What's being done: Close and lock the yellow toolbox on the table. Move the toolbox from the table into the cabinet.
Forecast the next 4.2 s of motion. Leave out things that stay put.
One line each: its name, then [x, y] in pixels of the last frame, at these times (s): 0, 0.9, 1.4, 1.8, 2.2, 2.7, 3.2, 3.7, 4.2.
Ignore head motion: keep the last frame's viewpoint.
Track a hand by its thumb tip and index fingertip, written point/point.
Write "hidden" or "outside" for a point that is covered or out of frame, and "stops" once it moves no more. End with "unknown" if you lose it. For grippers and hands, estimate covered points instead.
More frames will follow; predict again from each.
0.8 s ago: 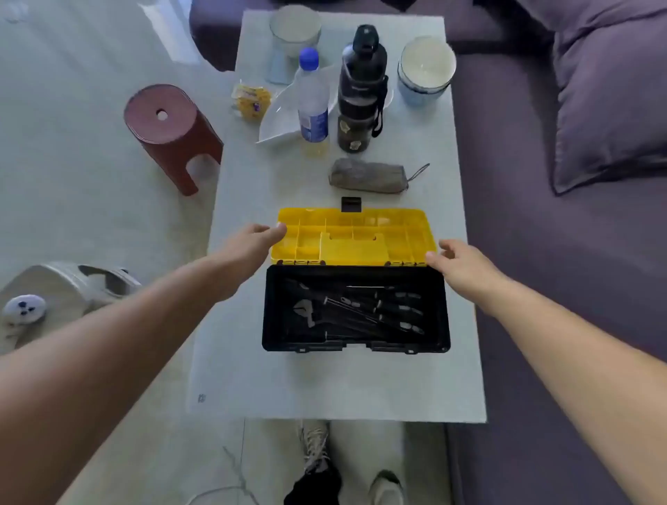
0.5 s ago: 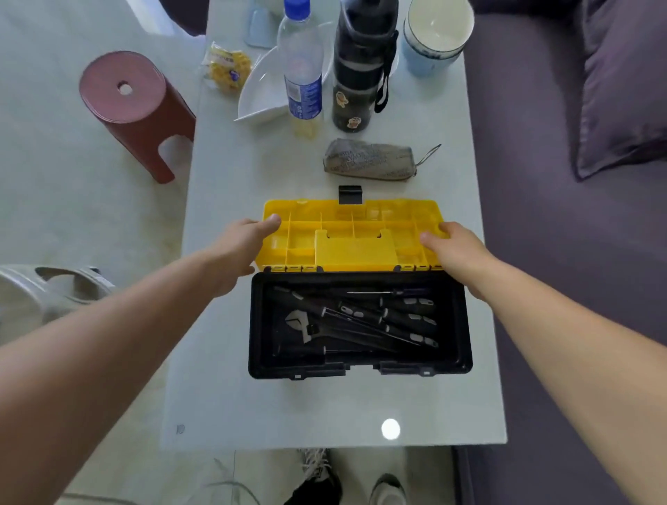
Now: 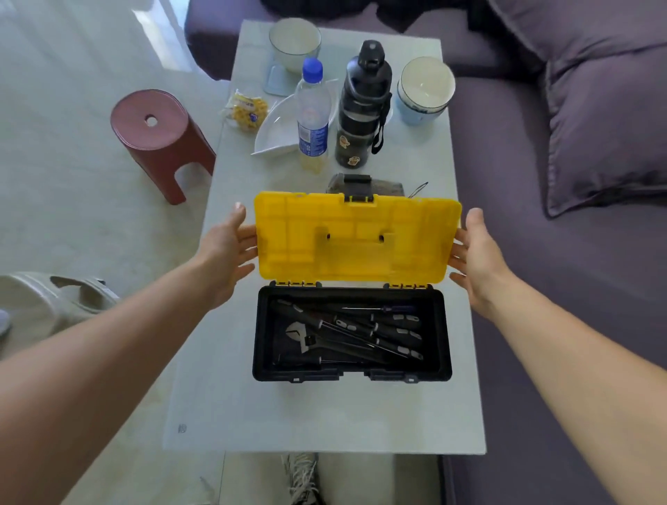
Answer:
yellow and black toolbox: [354, 292] [355, 336] [357, 334] [356, 335] [356, 348] [437, 391] hidden hidden hidden
left hand: [243, 206]/[266, 232] [282, 337]/[252, 319] [347, 362]/[339, 281] [352, 355]/[341, 289] [361, 335]/[368, 327] [474, 391]/[477, 384] unknown
right hand: [474, 211]/[445, 224] [432, 349]/[461, 322] [360, 377]/[347, 370] [374, 366]/[360, 376] [411, 411]/[428, 351] [511, 490]/[540, 418] unknown

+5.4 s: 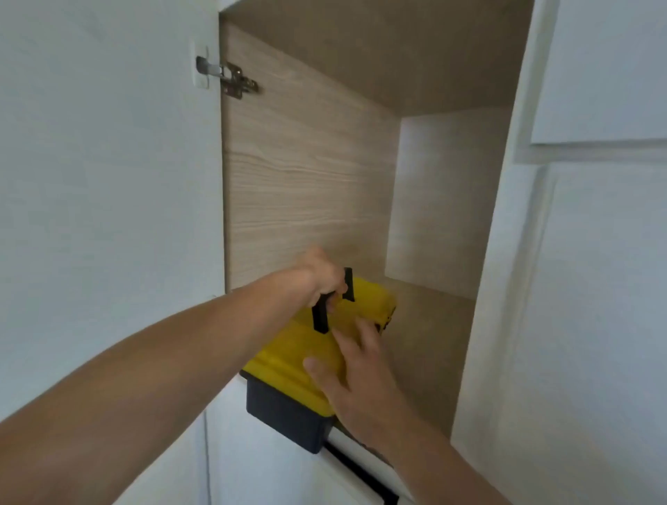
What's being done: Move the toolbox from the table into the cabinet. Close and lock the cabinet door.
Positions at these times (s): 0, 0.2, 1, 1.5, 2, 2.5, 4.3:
yellow and black toolbox: [313, 359] [334, 340] [349, 319] [379, 305] [383, 300] [380, 350] [380, 350]
white cabinet door: [109, 198] [109, 198] [109, 198] [109, 198] [109, 198] [33, 203] [282, 230]
left hand: [339, 292]/[338, 288] [361, 290]/[359, 288] [350, 299]/[357, 279] [368, 281]/[371, 282] [351, 287]/[360, 289] [170, 316]/[188, 320] outside/[237, 447]
right hand: [310, 354]/[330, 308] [323, 346]/[353, 309] [332, 357]/[365, 337] [371, 308]/[390, 291] [380, 301]/[400, 285] [265, 320]/[274, 269] [401, 370]/[341, 304]

